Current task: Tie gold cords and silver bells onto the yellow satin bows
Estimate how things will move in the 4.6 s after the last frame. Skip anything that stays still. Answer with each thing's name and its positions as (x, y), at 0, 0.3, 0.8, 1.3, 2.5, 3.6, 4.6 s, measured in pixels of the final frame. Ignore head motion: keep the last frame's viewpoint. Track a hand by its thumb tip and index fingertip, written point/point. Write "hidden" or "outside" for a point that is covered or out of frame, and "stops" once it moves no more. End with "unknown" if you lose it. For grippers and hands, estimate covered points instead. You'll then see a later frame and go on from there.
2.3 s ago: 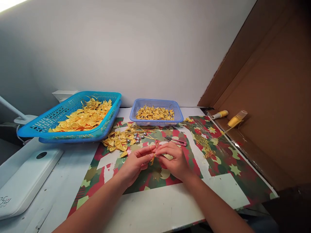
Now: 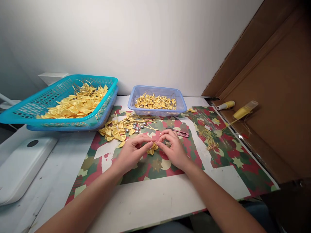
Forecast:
left hand: (155, 143)/(157, 144) (155, 143)/(157, 143) (156, 144)/(156, 146) (155, 144)/(157, 140) (155, 143)/(155, 150) stops

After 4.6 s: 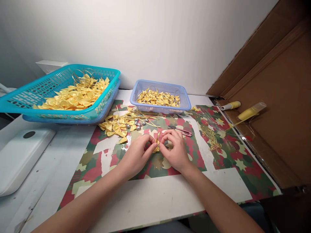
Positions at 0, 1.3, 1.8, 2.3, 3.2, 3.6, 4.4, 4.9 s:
yellow satin bow with gold cord and silver bell: (157, 147) (156, 147) (156, 148) (157, 148) (158, 149) (157, 148) (151, 146) (151, 146)
pink thread snips: (181, 131) (181, 131) (181, 131) (181, 131) (181, 131) (181, 131) (179, 129) (159, 138)
left hand: (156, 142)/(154, 148) (157, 143)/(152, 143) (158, 144)/(151, 144) (158, 144)/(156, 144) (156, 145)/(155, 149) (156, 144)/(158, 144) (150, 131)/(151, 134) (149, 129)/(149, 134)
right hand: (161, 143)/(161, 146) (160, 143)/(160, 146) (159, 143)/(161, 147) (161, 142)/(161, 145) (160, 143)/(160, 147) (160, 143)/(160, 147) (179, 129)/(182, 131) (163, 139)/(161, 142)

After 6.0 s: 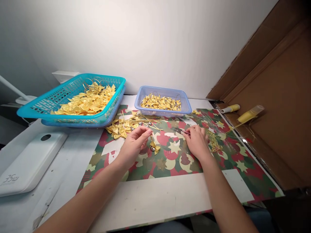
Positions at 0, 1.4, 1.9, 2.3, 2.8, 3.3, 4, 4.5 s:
yellow satin bow with gold cord and silver bell: (155, 147) (155, 147) (155, 147) (155, 147) (155, 147) (156, 147) (158, 147) (156, 158)
right hand: (185, 133)/(186, 132) (230, 134)/(223, 134) (284, 159)/(275, 157) (282, 160)/(280, 158) (171, 153)/(167, 155) (158, 146)/(157, 149) (161, 145)/(161, 147) (161, 151)/(159, 153)

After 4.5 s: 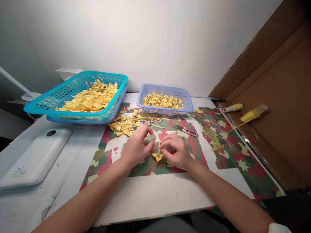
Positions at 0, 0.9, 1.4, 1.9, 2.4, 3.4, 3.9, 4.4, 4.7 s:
yellow satin bow with gold cord and silver bell: (157, 155) (161, 148) (161, 148) (162, 148) (163, 148) (163, 147) (162, 147) (161, 149) (160, 149)
left hand: (153, 140)/(153, 141) (161, 148)/(160, 150) (162, 146)/(159, 150) (164, 143)/(162, 148) (163, 144)/(164, 145) (162, 146)/(160, 149) (163, 145)/(159, 149) (162, 146)/(155, 152) (160, 145)/(155, 151)
right hand: (162, 148)/(161, 151) (162, 143)/(163, 143) (165, 143)/(161, 142) (163, 144)/(161, 148) (165, 144)/(164, 148) (165, 143)/(165, 147) (162, 144)/(163, 146) stops

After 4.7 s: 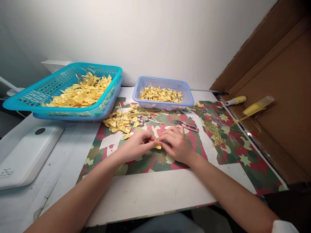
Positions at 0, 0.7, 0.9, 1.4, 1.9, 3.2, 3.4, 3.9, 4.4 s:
right hand: (161, 140)/(160, 144) (161, 140)/(160, 143) (161, 138)/(162, 140) (159, 139)/(161, 143) (157, 140)/(157, 142) (159, 140)/(159, 138) stops

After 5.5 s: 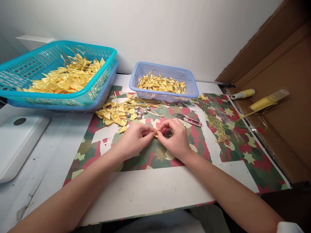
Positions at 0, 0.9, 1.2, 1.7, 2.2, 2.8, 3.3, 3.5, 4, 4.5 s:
yellow satin bow with gold cord and silver bell: (156, 135) (158, 132) (158, 133) (158, 135) (157, 135) (156, 135) (156, 138) (156, 139) (153, 140) (153, 140)
left hand: (156, 134)/(158, 137) (158, 134)/(160, 132) (157, 133)/(160, 132) (162, 132)/(158, 135) (158, 130)/(156, 137) (157, 130)/(157, 135) (159, 135)/(156, 137) (160, 135)/(156, 139) (159, 142)/(158, 142) (155, 143)/(153, 141)
right hand: (161, 132)/(161, 132) (165, 127)/(163, 130) (164, 128)/(165, 129) (162, 129)/(163, 131) (161, 131)/(162, 130) (161, 131)/(162, 130) (158, 134)/(157, 131) (159, 134)/(156, 133) (160, 134)/(161, 137) (159, 139)/(158, 141)

